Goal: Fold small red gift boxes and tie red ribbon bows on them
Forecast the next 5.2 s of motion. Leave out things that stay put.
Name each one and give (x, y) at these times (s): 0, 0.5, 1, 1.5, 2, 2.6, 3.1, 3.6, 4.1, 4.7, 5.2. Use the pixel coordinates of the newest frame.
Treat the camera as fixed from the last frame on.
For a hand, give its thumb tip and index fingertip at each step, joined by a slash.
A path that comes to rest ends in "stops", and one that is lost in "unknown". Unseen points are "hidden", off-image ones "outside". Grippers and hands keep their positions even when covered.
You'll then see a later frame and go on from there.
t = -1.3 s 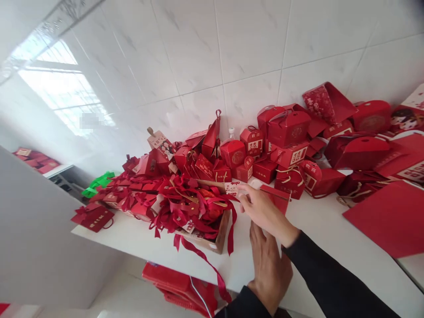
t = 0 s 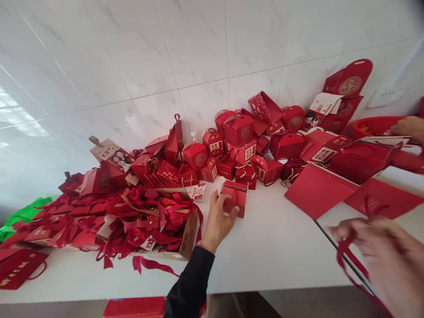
small red gift box with rounded flaps and gold lettering: (233, 198) (233, 200) (234, 205) (247, 236) (258, 246) (260, 246) (262, 246) (263, 246) (263, 246) (260, 243) (253, 244)
red satin ribbon: (351, 256) (254, 201) (259, 202) (278, 230) (283, 235) (286, 248) (284, 244) (283, 243) (281, 242) (259, 230) (248, 235)
left hand: (233, 207)/(231, 198) (219, 204)/(223, 198) (220, 208)/(223, 207) (238, 231)/(231, 212) (246, 244)/(251, 227) (257, 239)/(269, 239) (260, 236)/(270, 235) (262, 236)/(272, 236) (262, 236)/(272, 235) (247, 223)/(251, 228) (230, 228)/(224, 220)
right hand: (329, 214)/(340, 236) (244, 202)/(252, 207) (253, 208)/(256, 215) (264, 235)/(266, 244) (282, 239)/(291, 260) (286, 241)/(305, 262) (287, 237)/(300, 254) (286, 236)/(299, 253) (284, 234)/(299, 251) (262, 227)/(259, 227) (253, 233)/(253, 239)

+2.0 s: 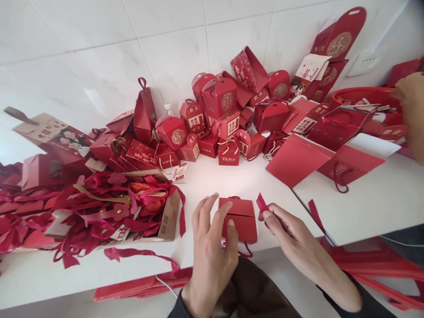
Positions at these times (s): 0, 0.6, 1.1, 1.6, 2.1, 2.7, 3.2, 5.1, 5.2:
small red gift box with rounded flaps and gold lettering: (238, 221) (246, 218) (251, 217) (252, 217) (251, 218) (247, 217) (236, 219) stops
red satin ribbon: (263, 208) (265, 220) (264, 216) (263, 215) (261, 215) (240, 206) (229, 212) (236, 212) (236, 213)
left hand: (227, 222)/(232, 204) (238, 215)/(250, 213) (241, 212)/(250, 209) (242, 211)/(252, 210) (242, 211)/(252, 210) (227, 201)/(231, 205) (210, 208)/(204, 201) (208, 227)/(212, 223) unknown
right hand: (262, 212)/(269, 229) (266, 213)/(282, 229) (266, 209)/(278, 223) (266, 208)/(277, 223) (264, 207)/(277, 221) (243, 203)/(240, 203) (233, 210)/(234, 215) (263, 232)/(260, 228) (262, 227)/(260, 233)

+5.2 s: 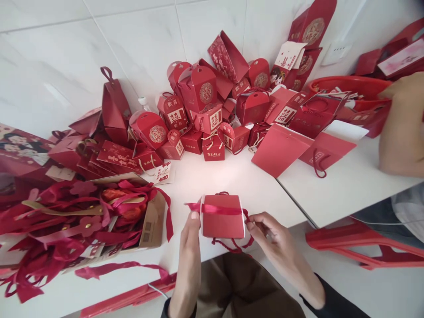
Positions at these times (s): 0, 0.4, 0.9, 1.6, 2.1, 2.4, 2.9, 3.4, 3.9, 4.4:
small red gift box with rounded flaps and gold lettering: (222, 216) (222, 216) (226, 223) (224, 227) (227, 230) (228, 230) (225, 228) (230, 230) (232, 231) (234, 233)
red satin ribbon: (222, 210) (207, 212) (222, 200) (224, 215) (229, 220) (231, 222) (220, 229) (220, 232) (228, 230) (229, 220)
right hand: (248, 222)/(247, 228) (251, 214)/(249, 217) (236, 201)/(229, 200) (227, 192)/(219, 191) (228, 200)/(217, 206) (224, 201)/(224, 207) (253, 209)/(273, 219) (239, 222)/(232, 216) (253, 213)/(251, 221) (251, 207)/(242, 209)

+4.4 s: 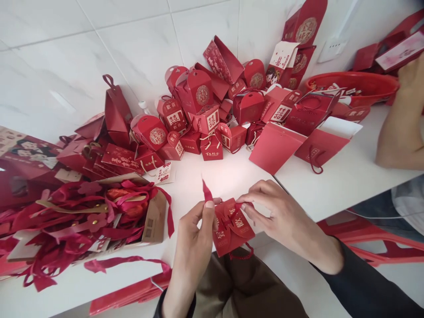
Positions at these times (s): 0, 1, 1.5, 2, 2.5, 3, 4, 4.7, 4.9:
left hand: (213, 201)/(218, 225) (214, 206)/(219, 204) (224, 217)/(229, 207) (227, 210)/(228, 212) (221, 201)/(229, 211) (225, 207)/(229, 206) (225, 207)/(227, 203) (223, 206)/(226, 208) (224, 208)/(228, 208)
right hand: (245, 203)/(237, 205) (235, 206)/(226, 207) (233, 211)/(226, 214) (232, 205)/(222, 203) (234, 205)/(232, 206) (231, 218)/(227, 208) (231, 218)/(226, 220) (235, 211)/(227, 208) (234, 206)/(230, 207)

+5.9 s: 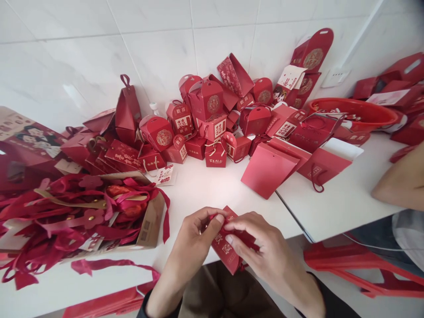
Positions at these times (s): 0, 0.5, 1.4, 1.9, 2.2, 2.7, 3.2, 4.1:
small red gift box with rounded flaps and gold lettering: (230, 241) (229, 241) (236, 235) (232, 231) (232, 231) (231, 233) (231, 232) (227, 233)
left hand: (226, 215)/(231, 218) (230, 229)/(232, 219) (220, 219)/(233, 211) (219, 220)/(228, 217) (219, 220)/(227, 217) (218, 222)/(228, 216) (216, 229)/(224, 227) (202, 235)/(201, 246)
right hand: (232, 232)/(227, 232) (234, 230)/(232, 230) (236, 220)/(226, 211) (230, 217)/(231, 224) (234, 206)/(236, 226) (227, 216)/(232, 223) (229, 216)/(228, 220) (245, 211)/(249, 222)

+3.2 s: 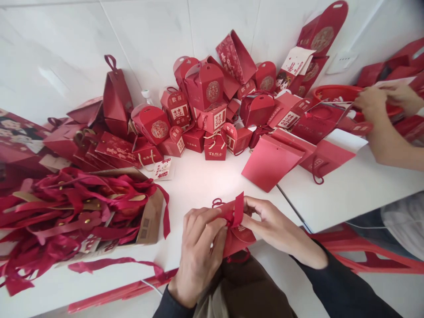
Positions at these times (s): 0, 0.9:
red satin ribbon: (233, 215) (228, 227)
left hand: (218, 226)/(227, 225) (204, 232)/(203, 243)
right hand: (232, 214)/(230, 218) (247, 207)/(251, 217)

